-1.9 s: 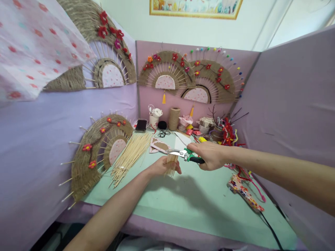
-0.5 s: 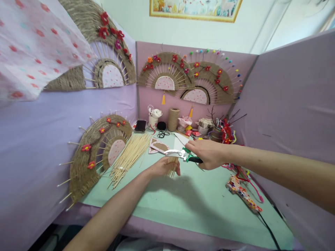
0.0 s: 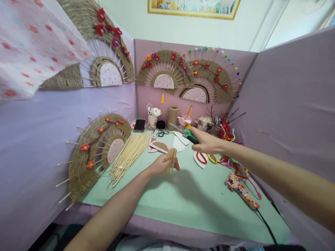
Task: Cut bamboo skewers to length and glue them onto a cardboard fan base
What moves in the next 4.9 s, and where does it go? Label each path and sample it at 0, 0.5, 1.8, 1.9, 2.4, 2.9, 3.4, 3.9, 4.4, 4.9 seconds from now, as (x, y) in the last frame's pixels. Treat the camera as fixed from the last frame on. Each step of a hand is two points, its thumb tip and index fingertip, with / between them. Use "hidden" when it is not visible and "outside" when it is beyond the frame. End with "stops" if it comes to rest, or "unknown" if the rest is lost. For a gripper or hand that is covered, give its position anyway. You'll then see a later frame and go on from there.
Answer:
green-handled shears: (186, 132) (182, 163) (188, 173) stops
left hand: (178, 159)/(177, 164) (177, 162)/(178, 163) (178, 168)/(181, 170) (179, 169)/(181, 170) (178, 173)/(181, 176) (178, 172)/(182, 173) (178, 175)/(182, 176) (178, 175)/(181, 176) unknown
right hand: (192, 147)/(186, 136) (177, 166)/(183, 158) (169, 158)/(165, 154) (169, 159)/(164, 154) (169, 154)/(165, 157) (168, 154)/(164, 156) (170, 153)/(165, 155) (170, 154)/(165, 157) (169, 154)/(165, 158) (170, 153)/(164, 153)

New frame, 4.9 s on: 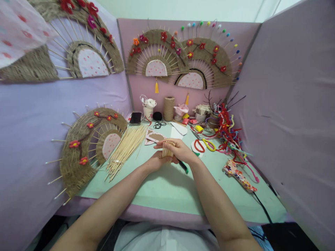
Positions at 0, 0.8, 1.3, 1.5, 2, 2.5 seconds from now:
left hand: (174, 158)/(177, 161) (173, 153)/(175, 149) (175, 152)/(176, 156) stops
right hand: (162, 144)/(157, 144) (161, 142)/(155, 146) (169, 145)/(166, 142) (170, 145)/(170, 146) (169, 145)/(171, 149) (169, 145)/(171, 150)

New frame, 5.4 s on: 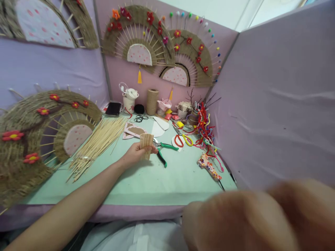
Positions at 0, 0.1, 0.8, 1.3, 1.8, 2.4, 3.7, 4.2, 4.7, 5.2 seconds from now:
green-handled shears: (160, 149) (160, 149) (160, 149) (160, 148) (180, 134) (163, 131) (160, 136) (160, 136) (160, 135) (163, 123)

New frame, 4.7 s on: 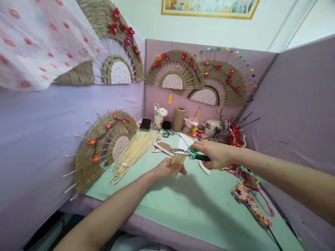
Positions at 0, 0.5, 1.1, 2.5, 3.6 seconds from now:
green-handled shears: (192, 153) (196, 141) (198, 151) (200, 162) (182, 143)
bundle of short bamboo skewers: (177, 164) (177, 161) (177, 162) (178, 163) (168, 160)
left hand: (184, 165)/(185, 170) (184, 165)/(184, 168) (183, 164)/(184, 167) (185, 164)/(185, 166) (173, 154)/(172, 155)
right hand: (207, 161)/(194, 154) (204, 153)/(193, 140) (207, 166)/(195, 148) (211, 178)/(199, 160) (180, 148)/(185, 142)

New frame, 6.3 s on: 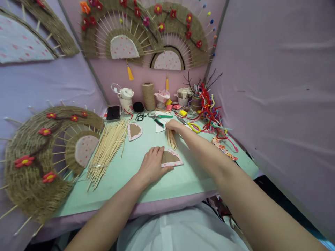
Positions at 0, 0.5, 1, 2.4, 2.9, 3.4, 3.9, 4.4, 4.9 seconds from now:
floral-patterned glue gun: (223, 149) (223, 149) (223, 149) (223, 149) (223, 149) (221, 147) (212, 142) (160, 156) (155, 157)
single short bamboo skewer: hidden hidden (176, 117) (169, 153) (156, 145) (159, 139) (157, 142) (157, 148) (159, 151)
left hand: (173, 167)/(167, 148) (173, 167)/(167, 149) (172, 166)/(166, 148) (167, 151)/(164, 145) (159, 140)/(157, 142) (163, 133)/(159, 136) (161, 135)/(158, 138) (161, 141)/(157, 145) (159, 146)/(159, 147)

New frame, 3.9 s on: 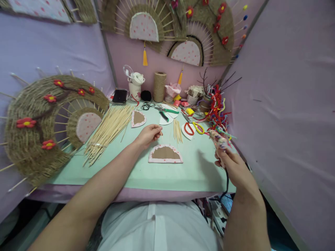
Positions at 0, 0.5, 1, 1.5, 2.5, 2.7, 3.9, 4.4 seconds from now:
floral-patterned glue gun: (221, 143) (175, 143) (169, 144) (167, 144) (166, 146) (165, 147) (190, 141) (215, 153)
single short bamboo skewer: (160, 133) (158, 139) (159, 142) (159, 143) (159, 143) (159, 144) (159, 141) (165, 136)
left hand: (165, 127)/(161, 130) (163, 133)/(159, 136) (160, 137)/(160, 139) (160, 137)/(160, 138) (161, 139)/(160, 140) (161, 139)/(160, 140) (162, 138)/(159, 139) (169, 133)/(163, 138)
right hand: (216, 149)/(213, 150) (177, 146)/(180, 153) (172, 145)/(178, 153) (171, 145)/(178, 153) (170, 147)/(178, 156) (170, 147)/(178, 156) (192, 145)/(196, 152) (216, 157)/(222, 153)

